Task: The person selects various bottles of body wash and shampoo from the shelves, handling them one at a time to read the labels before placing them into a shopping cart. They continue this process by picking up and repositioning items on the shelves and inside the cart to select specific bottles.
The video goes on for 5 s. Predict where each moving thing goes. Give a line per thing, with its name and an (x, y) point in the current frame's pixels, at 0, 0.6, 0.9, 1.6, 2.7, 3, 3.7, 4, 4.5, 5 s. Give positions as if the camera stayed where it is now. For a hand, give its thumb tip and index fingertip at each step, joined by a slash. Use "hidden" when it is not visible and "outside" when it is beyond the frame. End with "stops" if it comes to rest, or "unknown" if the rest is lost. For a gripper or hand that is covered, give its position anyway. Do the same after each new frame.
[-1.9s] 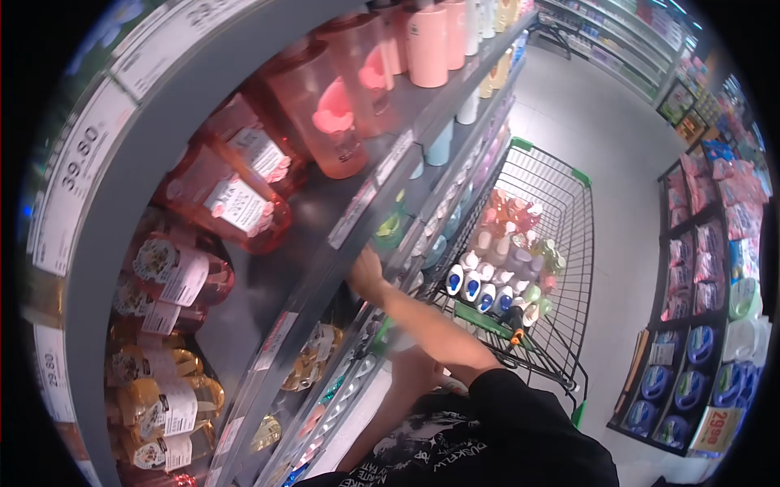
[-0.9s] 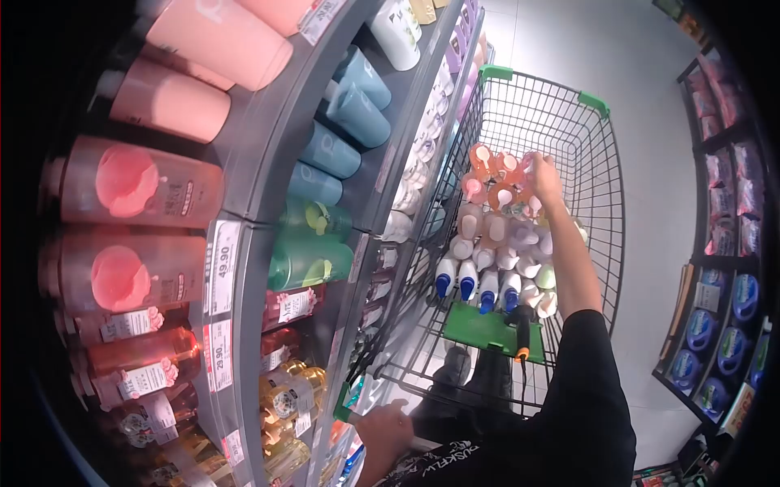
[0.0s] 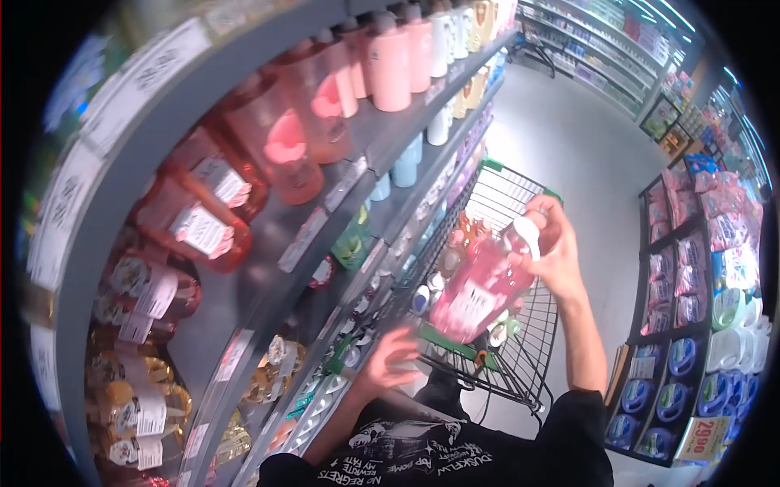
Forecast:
wire shopping cart with green trim: (500, 280) (500, 280) (500, 280) (481, 281) (480, 284) (480, 282) (490, 292) (488, 294) (481, 307) (475, 328)
pink Lux pump bottle: (484, 286) (390, 345) (351, 341) (299, 331) hidden hidden (293, 302) stops
left hand: (417, 371)/(410, 331) (388, 375)/(360, 340) (406, 388)/(405, 381) (416, 395)/(411, 391) (416, 400)/(408, 379) (411, 401)/(408, 384) (415, 399)/(411, 396) (414, 401)/(406, 403) (408, 420)/(404, 418) (400, 448)/(396, 439)
right hand: (506, 260)/(523, 206) (406, 318)/(408, 300) (351, 360)/(347, 337) (290, 345)/(280, 326) (273, 312)/(276, 289) (270, 307)/(273, 289) (418, 330)/(426, 315) (423, 352)/(427, 336) (416, 368)/(417, 361) (411, 408)/(409, 397)

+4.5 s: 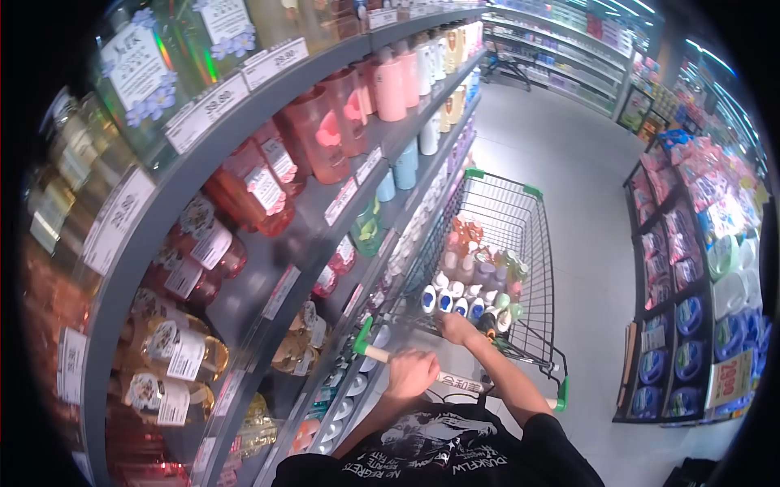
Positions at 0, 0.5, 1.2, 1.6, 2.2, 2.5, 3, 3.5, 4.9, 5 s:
wire shopping cart with green trim: (484, 274) (485, 299) (480, 331) (468, 337) (459, 356) (452, 370) (452, 400) (452, 400) (421, 408) (416, 405)
orange body wash bottle: hidden hidden (469, 289) (469, 289) (453, 314) (446, 325) outside outside (142, 439) (143, 429)
left hand: (435, 363)/(430, 362) (430, 398)/(425, 390) (413, 451)/(412, 442) (408, 469)/(405, 463) (399, 484)/(397, 477) outside/(391, 482) outside/(360, 463) outside outside outside
right hand: (435, 325)/(435, 320) (435, 365)/(431, 356) (462, 318)/(470, 304) (451, 312)/(470, 291) (452, 307)/(460, 302) (462, 307)/(473, 302) (397, 454)/(399, 424) outside/(297, 472) (133, 431)/(125, 400) (128, 418)/(122, 390)

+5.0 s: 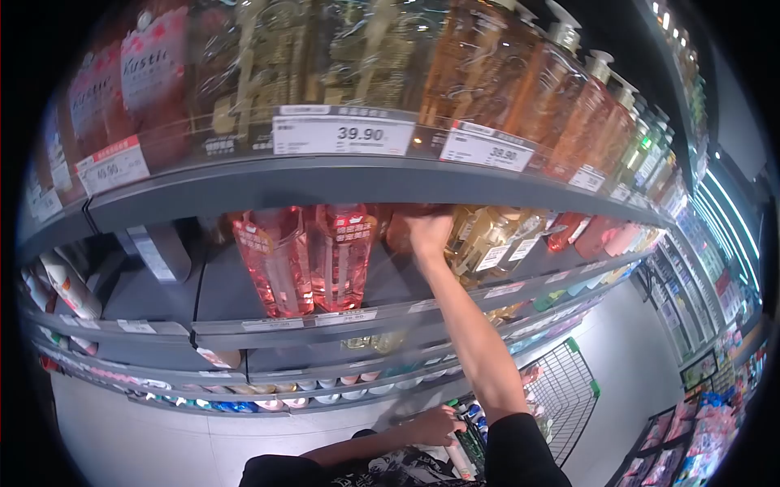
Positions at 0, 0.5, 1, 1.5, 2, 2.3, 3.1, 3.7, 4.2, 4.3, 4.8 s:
wire shopping cart with green trim: (540, 399) (538, 409) (550, 412) (554, 395) (557, 389) (563, 392) (565, 398) (544, 413) (546, 408) (548, 406) (545, 400)
orange body wash bottle: (525, 376) (525, 376) (525, 376) (525, 376) (525, 381) (565, 368) (505, 398) (548, 349) (466, 263) (447, 254) (407, 237)
left hand: (454, 444)/(459, 431) (456, 440)/(458, 428) (464, 431)/(471, 426) (461, 431)/(462, 424) (461, 428)/(464, 422) (469, 425)/(471, 419) (489, 438)/(504, 407) (458, 440)/(473, 419) (452, 440)/(469, 426) stops
right hand: (401, 204)/(430, 191) (402, 203)/(418, 190) (492, 333)/(495, 324) (535, 391)/(548, 391) (536, 372)/(537, 373) (571, 367)/(572, 361) (560, 378)/(551, 349) (534, 362)/(557, 329) (425, 285)/(469, 244) (412, 273)/(462, 239) (381, 237)/(429, 214)

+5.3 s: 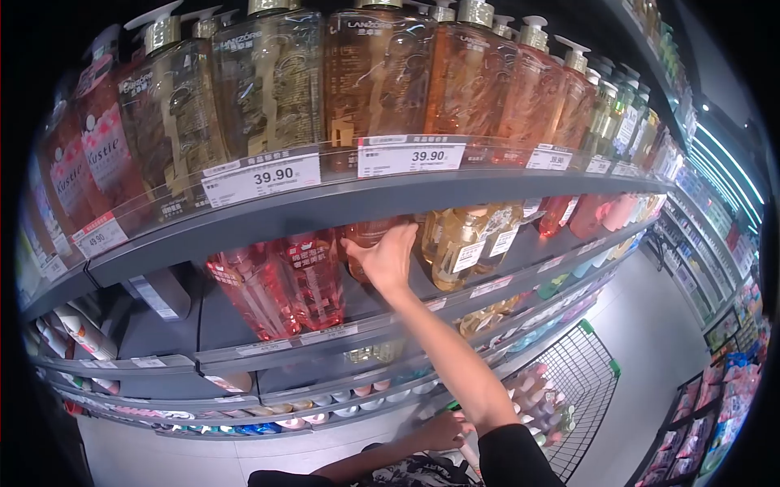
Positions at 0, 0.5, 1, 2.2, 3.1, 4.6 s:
wire shopping cart with green trim: (548, 396) (554, 388) (562, 397) (574, 380) (624, 372) (497, 438)
peach Kustie pump bottle: hidden hidden hidden (543, 386) (599, 383) (327, 439)
left hand: (463, 441)/(473, 428) (467, 440)/(473, 426) (478, 447)/(491, 440) (479, 448)/(484, 442) (550, 405)/(558, 379) (314, 449)/(347, 423)
right hand: (344, 245)/(392, 227) (436, 318)/(455, 291) (503, 443)/(508, 436) (547, 386)/(547, 378) (611, 373)/(615, 359) (428, 446)/(442, 440)

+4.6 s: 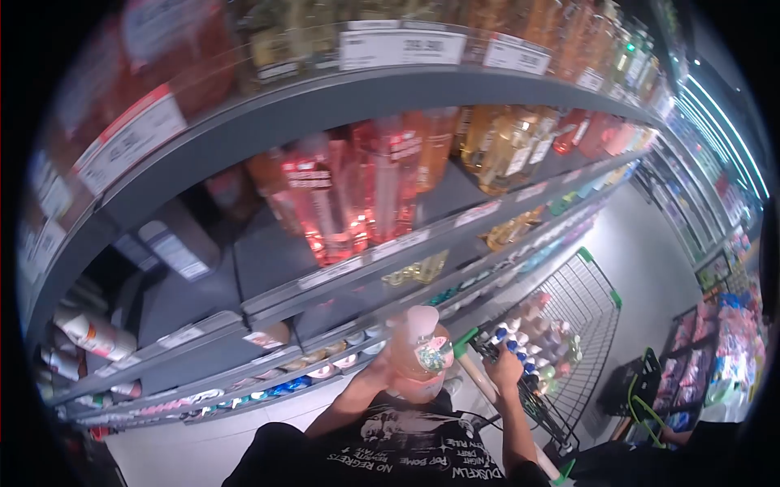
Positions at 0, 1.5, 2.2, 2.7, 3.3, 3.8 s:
wire shopping cart with green trim: (548, 341) (535, 364) (534, 360) (538, 364) (543, 354) (548, 332)
peach Kustie pump bottle: (418, 359) (238, 212) (243, 208) (243, 201) stops
left hand: (415, 372)/(440, 335) (252, 215)/(236, 194) (251, 195)/(200, 169) (267, 234)/(224, 214) (454, 400)/(461, 381) (452, 391)/(459, 375)
right hand: (486, 359)/(498, 351) (451, 396)/(458, 388) (451, 394)/(458, 388) (447, 395)/(457, 385) (491, 399)/(496, 386) (554, 379)/(562, 374)

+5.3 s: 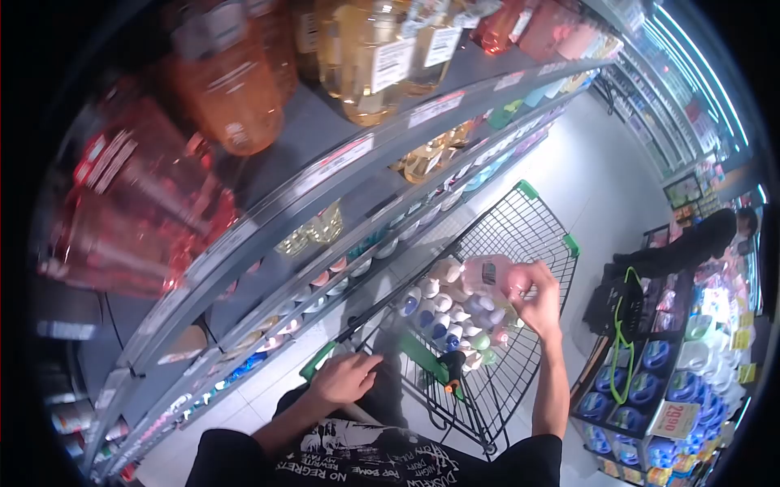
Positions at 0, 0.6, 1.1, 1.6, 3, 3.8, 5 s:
wire shopping cart with green trim: (475, 304) (335, 455) (428, 372) (401, 376) (492, 301) (500, 302) (448, 359)
small pale pink pump bottle: (496, 276) (250, 439) (204, 336) (204, 326) hidden hidden hidden
small pale pink pump bottle: hidden hidden hidden hidden (499, 338) (517, 339) (236, 310)
left hand: (373, 375)/(379, 358) (272, 422)/(264, 392) (216, 338)/(191, 333) (210, 319)/(201, 313) (367, 377)/(372, 354) (371, 374)/(375, 353) (209, 309)/(226, 293)
right hand: (512, 292)/(515, 273) (272, 479)/(232, 463) (308, 402)/(291, 383) (307, 402)/(292, 390) (498, 346)/(510, 333) (522, 344)/(529, 338) (304, 385)/(293, 366)

